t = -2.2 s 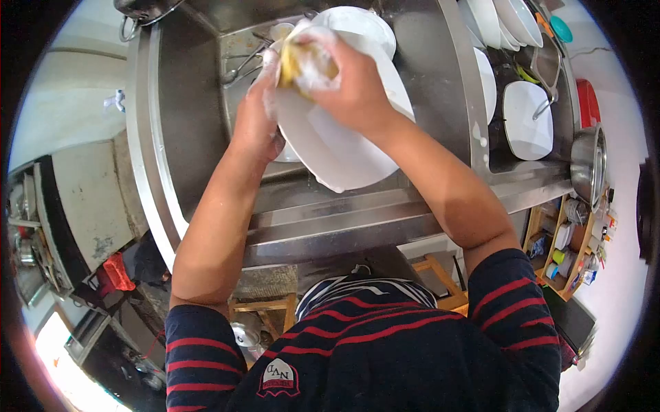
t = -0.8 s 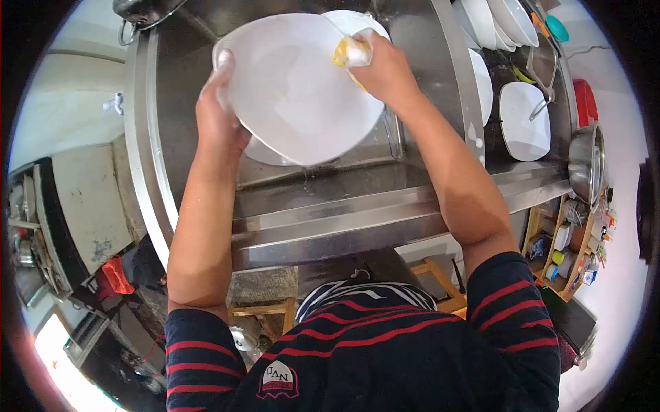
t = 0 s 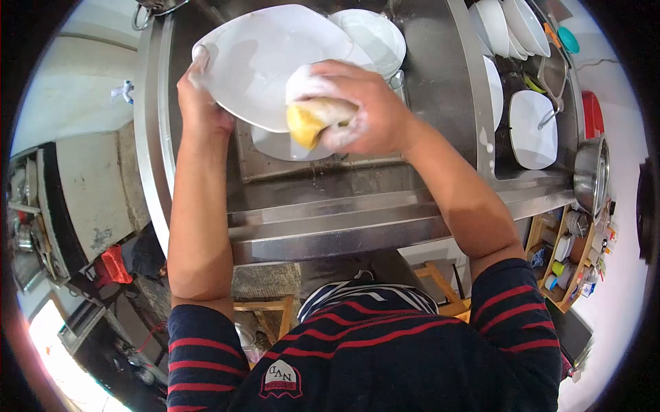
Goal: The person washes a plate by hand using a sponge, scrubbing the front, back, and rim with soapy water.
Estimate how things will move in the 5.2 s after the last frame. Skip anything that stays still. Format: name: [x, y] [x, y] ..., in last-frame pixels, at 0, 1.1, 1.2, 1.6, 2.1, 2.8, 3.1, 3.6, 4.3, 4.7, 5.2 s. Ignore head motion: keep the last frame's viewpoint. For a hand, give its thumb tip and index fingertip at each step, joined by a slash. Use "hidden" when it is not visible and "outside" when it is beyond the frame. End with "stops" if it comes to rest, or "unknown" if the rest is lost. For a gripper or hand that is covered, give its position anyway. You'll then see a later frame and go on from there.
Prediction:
white square plate: [276, 66] [331, 108] [338, 117] [351, 125] [290, 60] [284, 23] [286, 41] [256, 32] [256, 93] [275, 63] [294, 63]
yellow soapy sponge: [312, 119] [331, 52] [308, 64] [341, 35] [387, 57] [409, 37] [418, 37] [341, 85] [384, 90] [380, 42] [279, 97]
left hand: [202, 46]/[223, 41] [274, 40]/[304, 49] [278, 42]/[305, 52] [300, 63]/[311, 66] [228, 62]/[229, 48] [217, 59]/[224, 30] [224, 47]/[220, 44] [201, 50]/[199, 52] [170, 59]/[210, 53] [183, 55]/[201, 47] [239, 55]/[242, 46]
right hand: [325, 135]/[306, 94] [338, 68]/[334, 32] [321, 82]/[315, 45] [347, 51]/[350, 15] [385, 43]/[380, 44] [399, 25]/[404, 12] [404, 21]/[409, 12] [325, 68]/[323, 62] [370, 101]/[377, 52] [383, 57]/[379, 19] [296, 122]/[289, 82]

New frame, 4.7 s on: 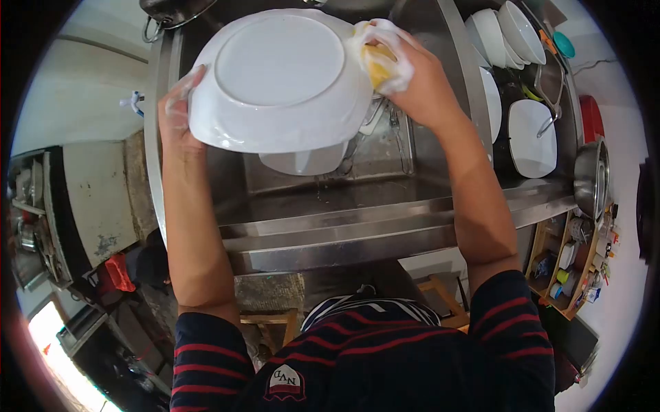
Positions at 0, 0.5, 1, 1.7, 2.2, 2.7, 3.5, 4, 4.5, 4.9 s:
white square plate: [280, 80] [298, 81] [327, 76] [331, 87] [321, 73] [368, 76] [284, 69] [315, 67] [334, 124] [344, 117]
yellow soapy sponge: [378, 60] [284, 113] [371, 45] [345, 58] [374, 49] [312, 93] [350, 71] [379, 45] [319, 71] [311, 89]
left hand: [193, 71]/[210, 63] [246, 73]/[249, 64] [272, 71]/[276, 57] [287, 76]/[288, 62] [258, 66]/[260, 52] [324, 107]/[327, 89] [219, 64]/[224, 57] [242, 68]/[245, 56] [310, 88]/[315, 75] [286, 82]/[305, 73]
right hand: [382, 74]/[377, 37] [300, 138]/[293, 99] [364, 56]/[374, 25] [353, 69]/[357, 45] [366, 56]/[375, 33] [325, 105]/[321, 74] [350, 85]/[359, 59] [374, 55]/[388, 30] [326, 90]/[323, 58] [325, 109]/[316, 79]

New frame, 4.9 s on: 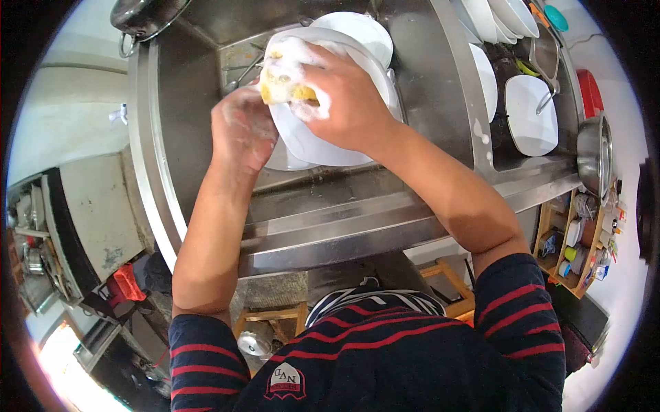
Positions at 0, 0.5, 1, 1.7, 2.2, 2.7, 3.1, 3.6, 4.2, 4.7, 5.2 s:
white square plate: [325, 108] [304, 69] [281, 75] [278, 67] [289, 72] [313, 105] [308, 96] [307, 104] [285, 89] [254, 68] [252, 56]
yellow soapy sponge: [284, 84] [276, 139] [303, 78] [267, 128] [351, 33] [311, 50] [317, 48] [328, 39] [348, 50] [307, 71] [381, 40]
left hand: [259, 80]/[280, 67] [225, 73]/[237, 68] [215, 67]/[221, 65] [199, 73]/[203, 70] [209, 61]/[216, 59] [259, 75]/[268, 68] [257, 72]/[263, 66] [273, 84]/[281, 73] [202, 72]/[204, 67] [192, 77]/[194, 71] [155, 86]/[161, 72]
right hand: [301, 103]/[287, 72] [297, 152]/[285, 134] [321, 85]/[312, 57] [289, 143]/[282, 111] [346, 39]/[360, 19] [315, 74]/[315, 41] [323, 74]/[323, 45] [329, 62]/[329, 37] [349, 46]/[353, 36] [315, 80]/[312, 46] [390, 23]/[377, 12]

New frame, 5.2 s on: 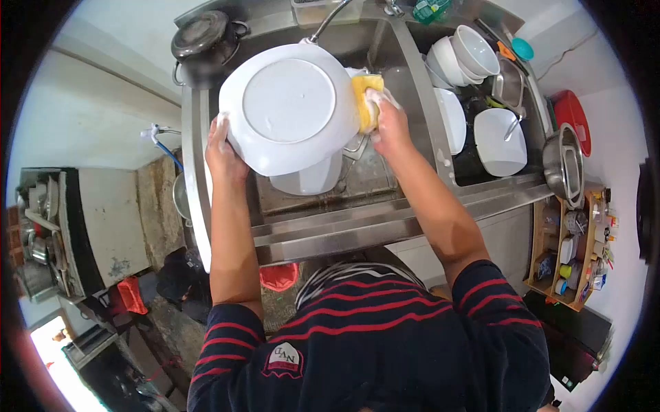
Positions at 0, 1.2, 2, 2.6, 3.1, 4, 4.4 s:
white square plate: [289, 107] [271, 133] [261, 124] [283, 146] [291, 148] [279, 158] [279, 158]
yellow soapy sponge: [367, 101] [278, 185] [259, 197] [334, 94] [383, 128] [483, 115] [511, 140]
left hand: [225, 116]/[227, 106] [222, 179]/[222, 159] [209, 162]/[208, 147] [223, 165]/[230, 151] [293, 168]/[296, 156] [433, 123]/[432, 117] [480, 121]/[474, 111]
right hand: [372, 91]/[365, 82] [299, 209]/[281, 186] [279, 220]/[262, 205] [332, 97]/[340, 82] [386, 125]/[386, 119] [494, 114]/[486, 106] [522, 140]/[514, 133]

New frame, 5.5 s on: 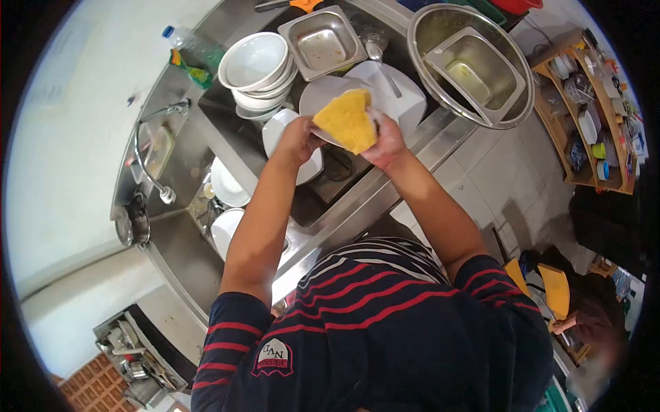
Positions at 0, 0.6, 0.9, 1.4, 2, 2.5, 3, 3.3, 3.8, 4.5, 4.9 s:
yellow soapy sponge: [346, 121] [259, 186] [185, 258] [194, 275] [154, 147] [129, 163] [188, 250] [211, 280] [205, 285] [186, 250] [190, 288]
white square plate: [332, 105] [239, 206] [203, 248] [216, 260] [204, 264] [206, 261] [209, 259] [210, 255] [205, 258] [217, 259] [210, 252]
left hand: [321, 116]/[330, 115] [212, 247]/[213, 236] [193, 281]/[192, 269] [196, 285]/[198, 275] [192, 284]/[191, 275] [195, 283]/[195, 273] [196, 283]/[197, 274] [192, 286]/[196, 275] [189, 287]/[191, 276] [196, 281]/[200, 271] [193, 283]/[195, 273]
right hand: [366, 104]/[346, 101] [261, 180]/[258, 166] [194, 259]/[181, 248] [201, 276]/[187, 267] [147, 151]/[148, 139] [128, 166]/[127, 151] [194, 253]/[182, 242] [223, 286]/[206, 278] [216, 293]/[202, 286] [194, 255]/[178, 245] [199, 291]/[185, 284]

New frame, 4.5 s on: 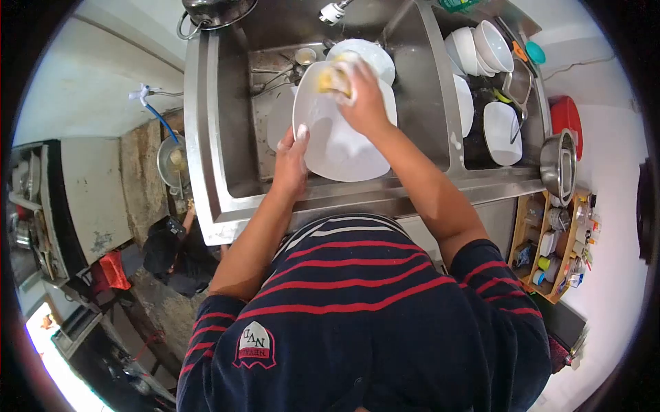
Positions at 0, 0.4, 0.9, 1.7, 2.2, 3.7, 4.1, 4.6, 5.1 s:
yellow soapy sponge: [334, 79] [297, 127] [369, 104] [334, 104] [365, 105] [314, 79] [351, 133] [360, 125] [306, 142]
white square plate: [343, 124] [330, 109] [337, 121] [347, 132] [321, 116] [334, 123] [316, 118] [320, 119] [337, 123]
left hand: [302, 125]/[309, 118] [279, 125]/[288, 115] [295, 129]/[297, 117] [303, 134]/[308, 125] [278, 126]/[283, 113] [298, 138]/[295, 117] [286, 136]/[282, 115] [287, 131]/[288, 115] [286, 128]/[292, 115]
right hand: [337, 94]/[338, 65] [306, 142]/[296, 115] [373, 118]/[375, 96] [342, 119]/[344, 96] [369, 116]/[365, 92] [323, 92]/[319, 70] [354, 142]/[354, 117] [363, 142]/[360, 117] [316, 155]/[303, 127]

